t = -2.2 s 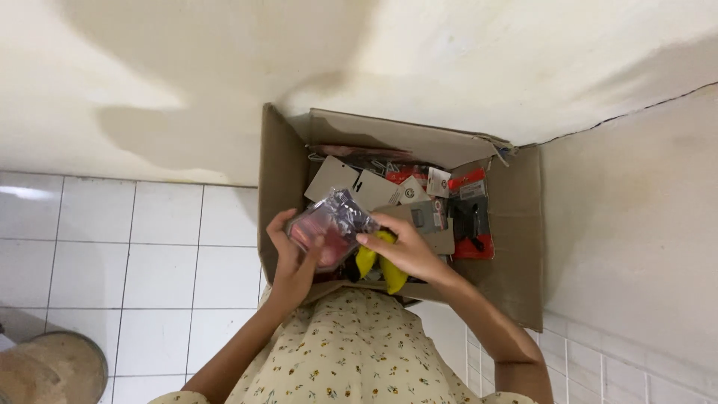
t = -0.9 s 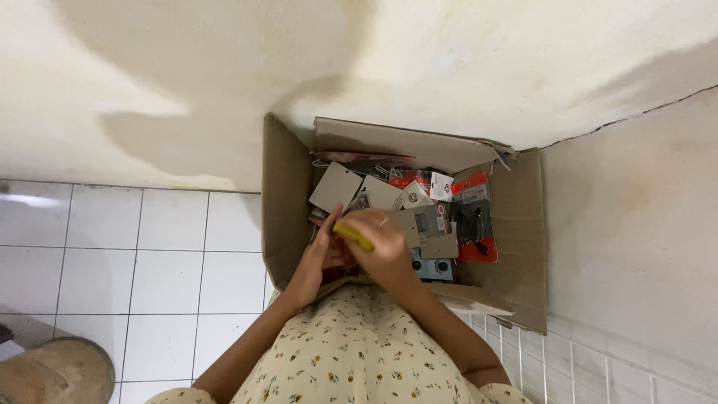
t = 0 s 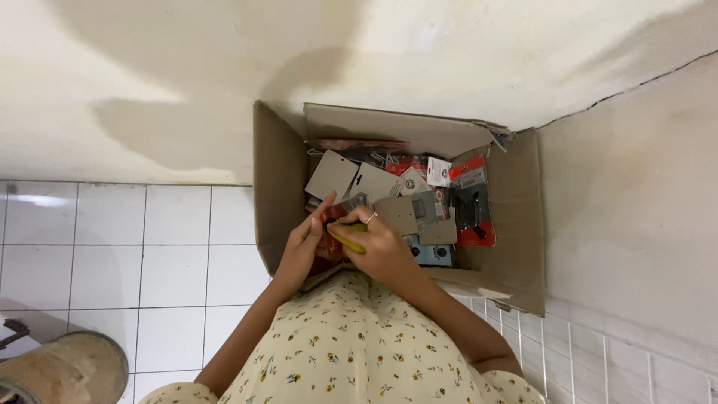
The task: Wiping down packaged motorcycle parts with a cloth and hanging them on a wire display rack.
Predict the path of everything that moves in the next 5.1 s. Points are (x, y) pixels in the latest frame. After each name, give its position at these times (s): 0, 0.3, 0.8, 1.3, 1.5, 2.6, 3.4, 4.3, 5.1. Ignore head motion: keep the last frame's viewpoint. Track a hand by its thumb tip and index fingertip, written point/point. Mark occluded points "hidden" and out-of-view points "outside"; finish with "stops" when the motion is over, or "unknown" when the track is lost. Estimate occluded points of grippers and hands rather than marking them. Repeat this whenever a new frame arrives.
clear packet of parts with red card: (342, 222) (339, 236) (346, 223) (339, 227) (341, 220) (338, 233) (340, 212) (344, 221) (342, 207)
yellow and black cloth: (347, 237) (346, 234) (345, 254) (377, 239) (353, 254) (349, 229) (345, 236) (341, 239) (337, 242)
left hand: (317, 217)/(332, 194) (320, 217)/(337, 198) (318, 216)/(336, 202) (311, 219)/(327, 206) (309, 219)/(325, 202) (323, 221)/(335, 203) (310, 211)/(324, 198) (308, 216)/(326, 205) (304, 222)/(315, 205)
right hand: (342, 243)/(331, 224) (340, 238)/(333, 221) (338, 263)/(335, 252) (360, 248)/(356, 238) (353, 252)/(348, 241) (338, 226)/(335, 211) (343, 259)/(328, 239) (341, 257)/(333, 214) (341, 249)/(330, 213)

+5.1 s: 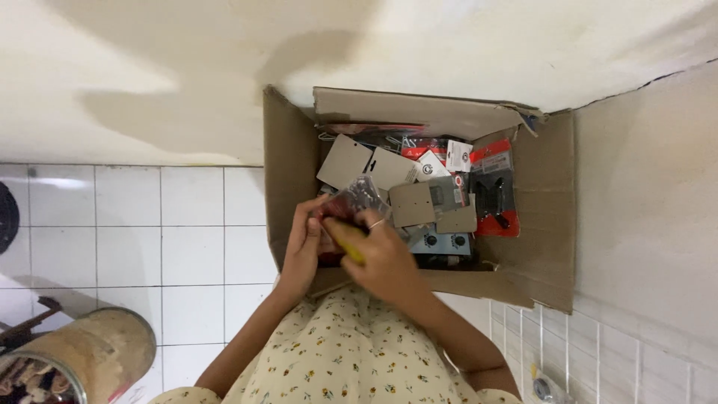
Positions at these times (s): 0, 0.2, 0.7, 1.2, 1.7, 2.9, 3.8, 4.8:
clear packet of parts with red card: (355, 204) (344, 215) (343, 215) (345, 197) (349, 205) (351, 210) (368, 206) (349, 203)
yellow and black cloth: (347, 240) (365, 223) (368, 228) (352, 231) (361, 240) (374, 240) (361, 236) (387, 229)
left hand: (315, 218)/(327, 200) (313, 219)/(327, 201) (310, 219)/(325, 200) (327, 223)/(334, 204) (317, 218)/(332, 200) (316, 210)/(329, 194) (334, 217)/(345, 200) (323, 207)/(335, 189)
right hand: (351, 248)/(341, 211) (361, 242)/(355, 201) (362, 249)/(350, 211) (351, 247)/(343, 209) (359, 257)/(341, 228) (373, 257)/(356, 231) (364, 244)/(355, 209) (381, 239)/(377, 204)

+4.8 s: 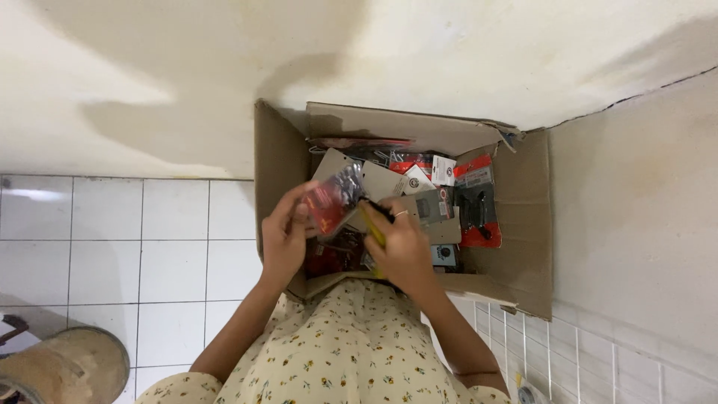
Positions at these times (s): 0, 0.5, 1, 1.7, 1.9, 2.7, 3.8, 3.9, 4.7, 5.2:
clear packet of parts with red card: (335, 200) (345, 209) (340, 195) (355, 193) (346, 204) (348, 204) (315, 219) (311, 215) (309, 196) (339, 211)
yellow and black cloth: (375, 223) (374, 212) (387, 208) (340, 231) (374, 197) (385, 209) (357, 255) (357, 262) (344, 252) (363, 240)
left hand: (310, 207)/(320, 187) (318, 208)/(330, 186) (309, 204)/(318, 184) (318, 208)/(328, 189) (319, 207)/(330, 187) (320, 205)/(331, 185) (280, 180)/(312, 162) (282, 181)/(314, 162) (271, 185)/(294, 152) (319, 193)/(350, 175)
right hand: (370, 233)/(364, 199) (370, 229)/(368, 194) (367, 234)/(360, 199) (345, 233)/(333, 202) (356, 220)/(347, 185) (364, 229)/(358, 195) (357, 265)/(349, 263) (356, 272)/(348, 269) (340, 258)/(335, 222) (352, 225)/(353, 205)

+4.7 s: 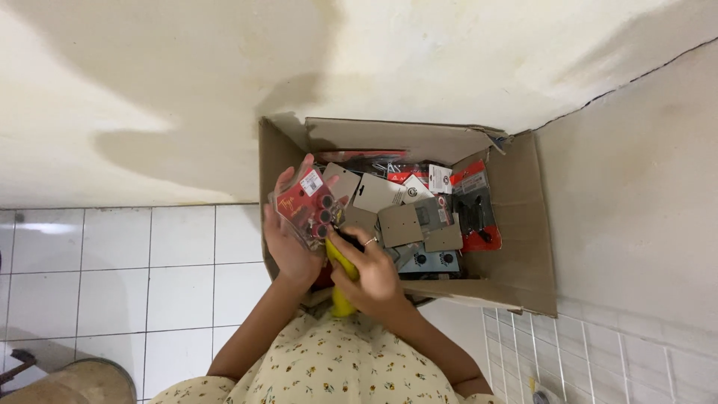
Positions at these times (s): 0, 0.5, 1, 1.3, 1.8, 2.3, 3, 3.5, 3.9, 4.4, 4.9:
clear packet of parts with red card: (307, 208) (338, 223) (345, 228) (334, 223) (338, 231) (332, 222) (324, 230) (334, 232) (317, 206) (313, 209) (330, 211)
yellow and black cloth: (343, 263) (361, 249) (377, 250) (369, 235) (371, 223) (342, 241) (352, 229) (360, 225) (339, 246) (338, 275) (349, 249)
left hand: (271, 198)/(293, 167) (318, 206)/(348, 188) (323, 193)/(364, 184) (314, 193)/(352, 183) (319, 205)/(356, 188) (315, 213)/(354, 189) (301, 204)/(343, 182) (312, 200)/(344, 179) (282, 190)/(319, 163) (263, 200)/(306, 160) (292, 205)/(334, 172)
right hand: (339, 268)/(334, 233) (350, 235)/(350, 216) (356, 238)/(350, 231) (351, 233)/(345, 229) (351, 221)/(366, 220) (335, 224)/(352, 230) (339, 222)/(355, 230) (347, 226)/(356, 227) (329, 261)/(333, 269) (339, 250)/(356, 266) (348, 245)/(353, 215)

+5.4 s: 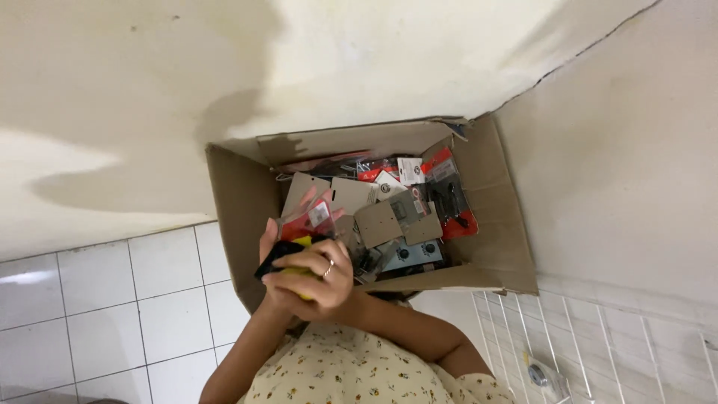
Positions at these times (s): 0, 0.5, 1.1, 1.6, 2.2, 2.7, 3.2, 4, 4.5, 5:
clear packet of parts with red card: (311, 226) (300, 250) (308, 233) (254, 223) (316, 239) (309, 245) (304, 242) (298, 229) (296, 238) (299, 229)
yellow and black cloth: (292, 259) (330, 233) (301, 276) (291, 248) (373, 231) (331, 232) (333, 221) (344, 259) (347, 240) (326, 254)
left hand: (265, 220)/(312, 190) (272, 218)/(317, 195) (285, 214)/(332, 198) (215, 230)/(255, 181) (279, 204)/(326, 189) (287, 200)/(336, 190) (277, 206)/(324, 189) (250, 206)/(301, 179) (252, 212)/(305, 184) (266, 207)/(317, 190)
right hand: (275, 290)/(273, 281) (314, 227)/(313, 219) (309, 255)/(314, 255) (276, 282)/(316, 211) (362, 234)/(376, 205) (337, 236)/(322, 217) (318, 239)/(311, 231) (321, 270)/(327, 254) (339, 239)/(343, 221) (315, 282)/(303, 266)

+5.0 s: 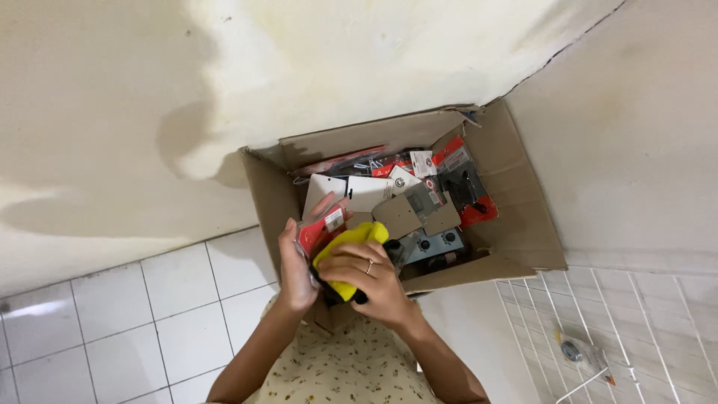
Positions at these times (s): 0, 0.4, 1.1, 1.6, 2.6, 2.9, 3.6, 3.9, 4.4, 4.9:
clear packet of parts with red card: (320, 235) (316, 233) (299, 235) (294, 242) (309, 228) (326, 231) (318, 232) (335, 219) (308, 188) (300, 180)
yellow and black cloth: (349, 256) (329, 283) (315, 256) (313, 237) (351, 236) (360, 225) (338, 226) (318, 253) (345, 151) (340, 161)
left hand: (286, 217)/(333, 195) (282, 217)/(323, 195) (266, 240)/(304, 189) (258, 249)/(299, 189) (275, 202)/(322, 175) (287, 209)/(326, 176) (287, 209)/(340, 187) (287, 210)/(341, 184) (272, 129)/(337, 123) (243, 152)/(303, 112)
right hand: (342, 284)/(328, 269) (317, 316)/(305, 299) (305, 250)/(317, 232) (293, 248)/(305, 237) (338, 225)/(351, 222) (352, 201)/(354, 205) (319, 233)/(335, 234) (314, 236)/(321, 235) (309, 161)/(339, 155) (338, 136)/(344, 150)

